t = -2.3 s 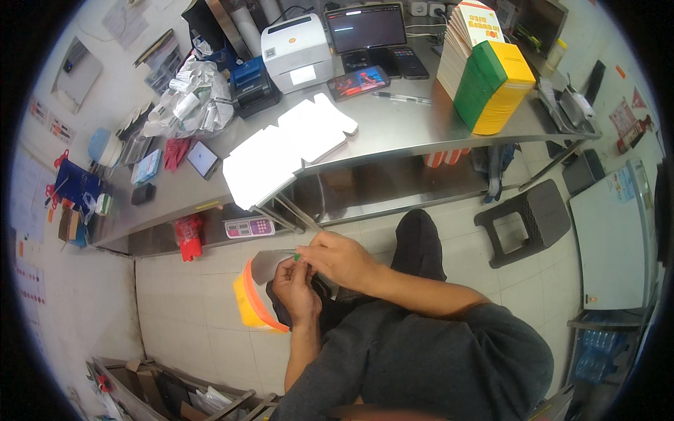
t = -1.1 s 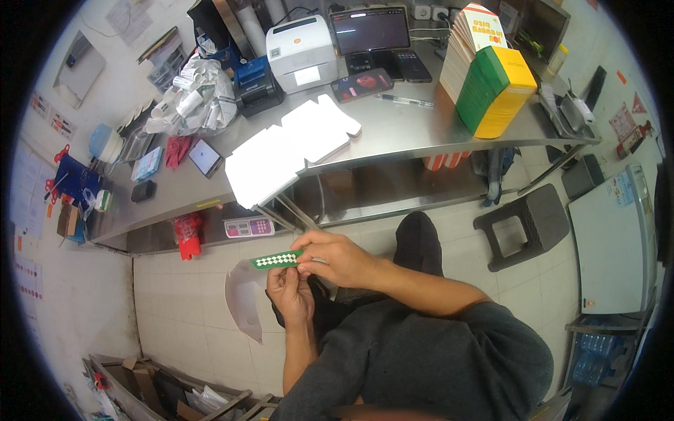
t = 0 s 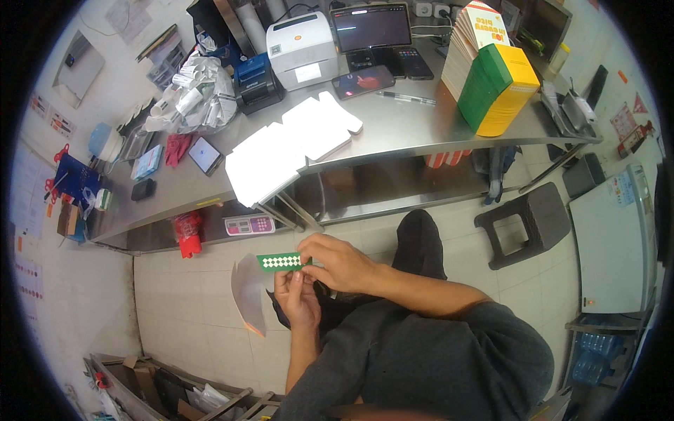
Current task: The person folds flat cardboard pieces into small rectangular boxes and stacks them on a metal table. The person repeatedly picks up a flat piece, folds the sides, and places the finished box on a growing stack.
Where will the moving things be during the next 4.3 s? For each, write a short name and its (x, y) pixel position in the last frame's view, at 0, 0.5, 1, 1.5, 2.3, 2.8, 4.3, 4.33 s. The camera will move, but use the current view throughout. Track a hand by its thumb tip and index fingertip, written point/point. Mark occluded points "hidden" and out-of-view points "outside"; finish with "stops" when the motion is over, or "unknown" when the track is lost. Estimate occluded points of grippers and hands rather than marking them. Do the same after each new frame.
yellow, green and white cardboard box: (265, 284) (285, 273) (289, 252) (282, 259) (319, 284) stops
left hand: (297, 272)/(292, 261) (318, 279)/(311, 262) (318, 285)/(314, 267) (321, 261)/(305, 249) (316, 266)/(316, 267) (314, 266)/(311, 260) (308, 257)/(309, 257) (310, 257)/(311, 258)
right hand: (309, 271)/(305, 258) (317, 250)/(302, 231) (324, 237)/(318, 228) (319, 248)/(315, 246) (324, 258)/(324, 258) (321, 263)/(319, 262) (320, 250)/(319, 245) (319, 251)/(319, 246)

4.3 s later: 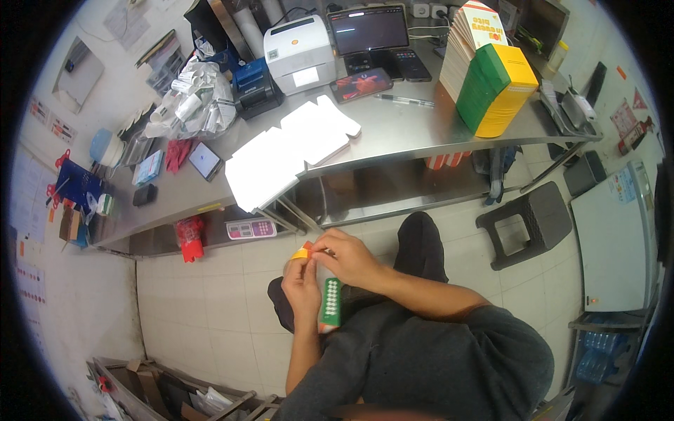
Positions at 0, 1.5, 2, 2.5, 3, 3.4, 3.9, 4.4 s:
yellow, green and white cardboard box: (324, 289) (294, 263) (282, 257) (336, 252) (323, 277) (335, 283) (341, 279) (341, 280)
left hand: (310, 261)/(311, 261) (292, 267)/(291, 259) (301, 275)/(293, 271) (317, 293)/(323, 291) (267, 262)/(291, 246) (301, 245)/(310, 250) (313, 252)/(315, 242) (333, 263)/(315, 247)
right hand: (319, 255)/(319, 250) (311, 263)/(307, 258) (315, 266)/(308, 240) (346, 228)/(346, 216) (333, 229)/(319, 220) (322, 238)/(323, 248) (329, 232)/(331, 242) (330, 243)/(333, 237)

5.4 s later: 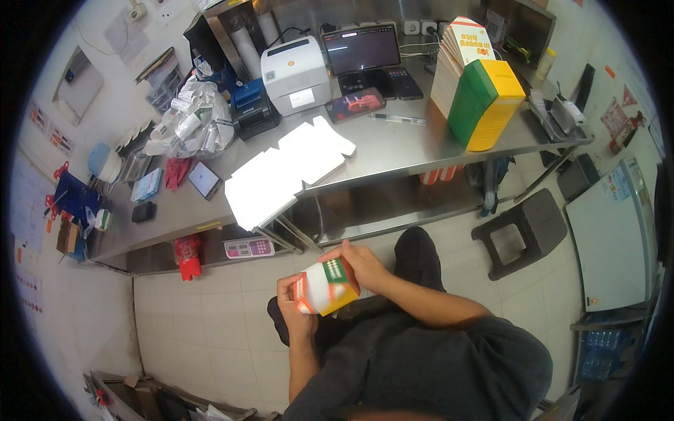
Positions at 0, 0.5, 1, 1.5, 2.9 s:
yellow, green and white cardboard box: (324, 286) (365, 218) (496, 61) (483, 68) (465, 77)
left hand: (316, 287)/(296, 271) (332, 283)/(325, 267) (325, 279)/(321, 267) (329, 276)/(327, 265) (328, 274)/(330, 265)
right hand: (338, 245)/(319, 256) (371, 221)/(370, 209) (500, 48)/(497, 57) (480, 59)/(481, 73) (450, 69)/(452, 65)

